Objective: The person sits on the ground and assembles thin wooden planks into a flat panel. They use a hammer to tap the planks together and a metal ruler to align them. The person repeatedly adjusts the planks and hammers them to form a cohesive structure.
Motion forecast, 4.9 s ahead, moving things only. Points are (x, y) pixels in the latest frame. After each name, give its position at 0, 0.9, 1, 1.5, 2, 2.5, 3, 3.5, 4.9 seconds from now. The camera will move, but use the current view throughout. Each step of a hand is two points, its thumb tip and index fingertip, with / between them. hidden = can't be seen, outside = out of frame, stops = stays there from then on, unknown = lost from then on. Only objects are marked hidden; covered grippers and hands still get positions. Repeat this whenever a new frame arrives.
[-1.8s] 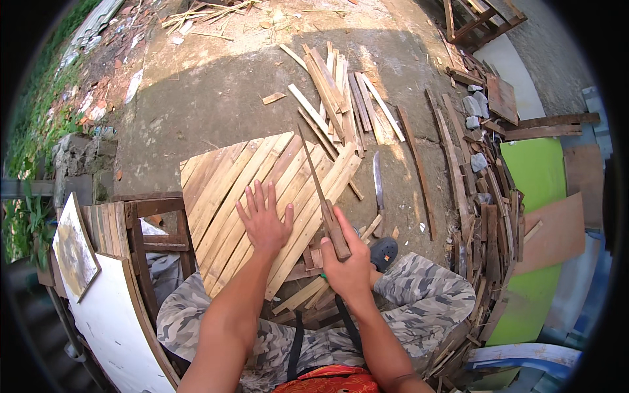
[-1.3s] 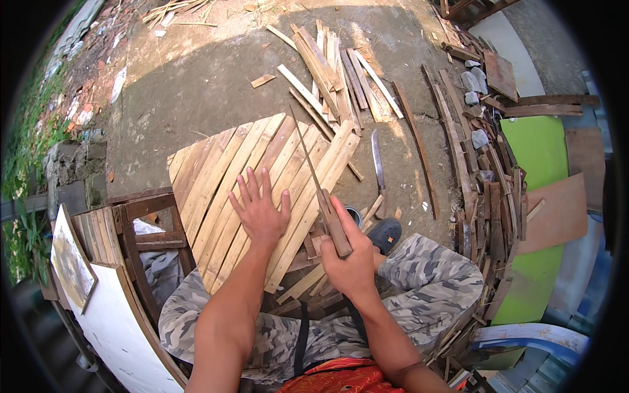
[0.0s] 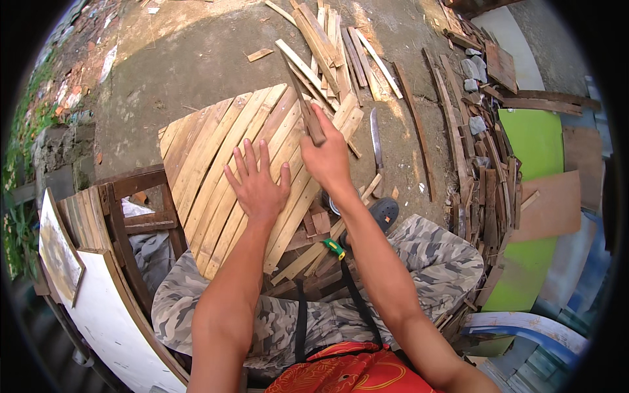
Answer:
hand saw with wooden handle: (304, 106) (294, 82) (311, 117) (317, 139) (315, 131) (318, 147) (314, 139) (316, 140) (329, 177)
right hand: (308, 142)/(318, 109) (297, 104)/(304, 80) (319, 155)/(326, 121) (327, 182)/(331, 141) (325, 173)/(330, 134) (325, 194)/(333, 151) (321, 184)/(329, 143) (326, 187)/(332, 147) (328, 202)/(341, 162)

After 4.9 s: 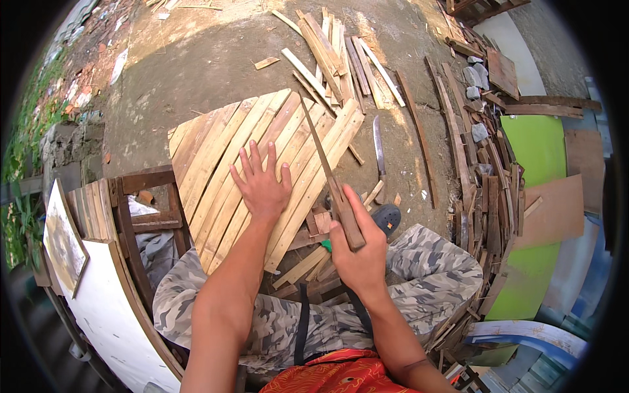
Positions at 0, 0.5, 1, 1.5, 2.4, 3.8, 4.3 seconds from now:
hand saw with wooden handle: (329, 177) (328, 174) (328, 188) (334, 187) (326, 152) (332, 168) (323, 164)
left hand: (283, 166)/(270, 142) (283, 167)/(269, 145) (283, 166)/(269, 144) (285, 161)/(272, 139) (291, 203)/(275, 178) (293, 226)/(276, 199) (292, 222)/(274, 194)
right hand: (328, 201)/(341, 164) (333, 207)/(341, 169) (332, 221)/(341, 177) (340, 227)/(350, 184) (332, 184)/(341, 146) (342, 220)/(352, 179) (329, 213)/(338, 175)

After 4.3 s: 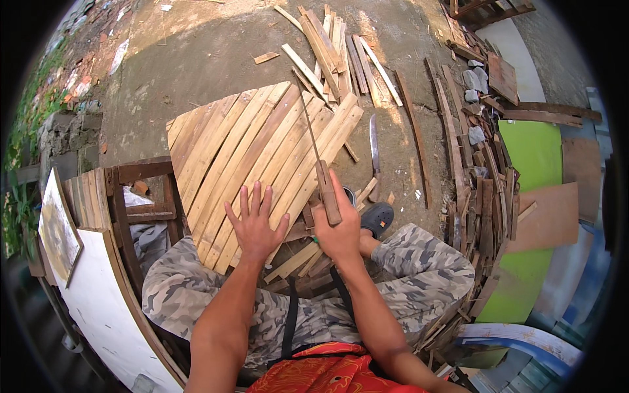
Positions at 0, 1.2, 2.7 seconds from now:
left hand: (285, 216)/(268, 188) (294, 225)/(266, 190) (295, 226)/(268, 190)
right hand: (322, 208)/(332, 171) (326, 177)/(335, 144) (329, 193)/(335, 156)

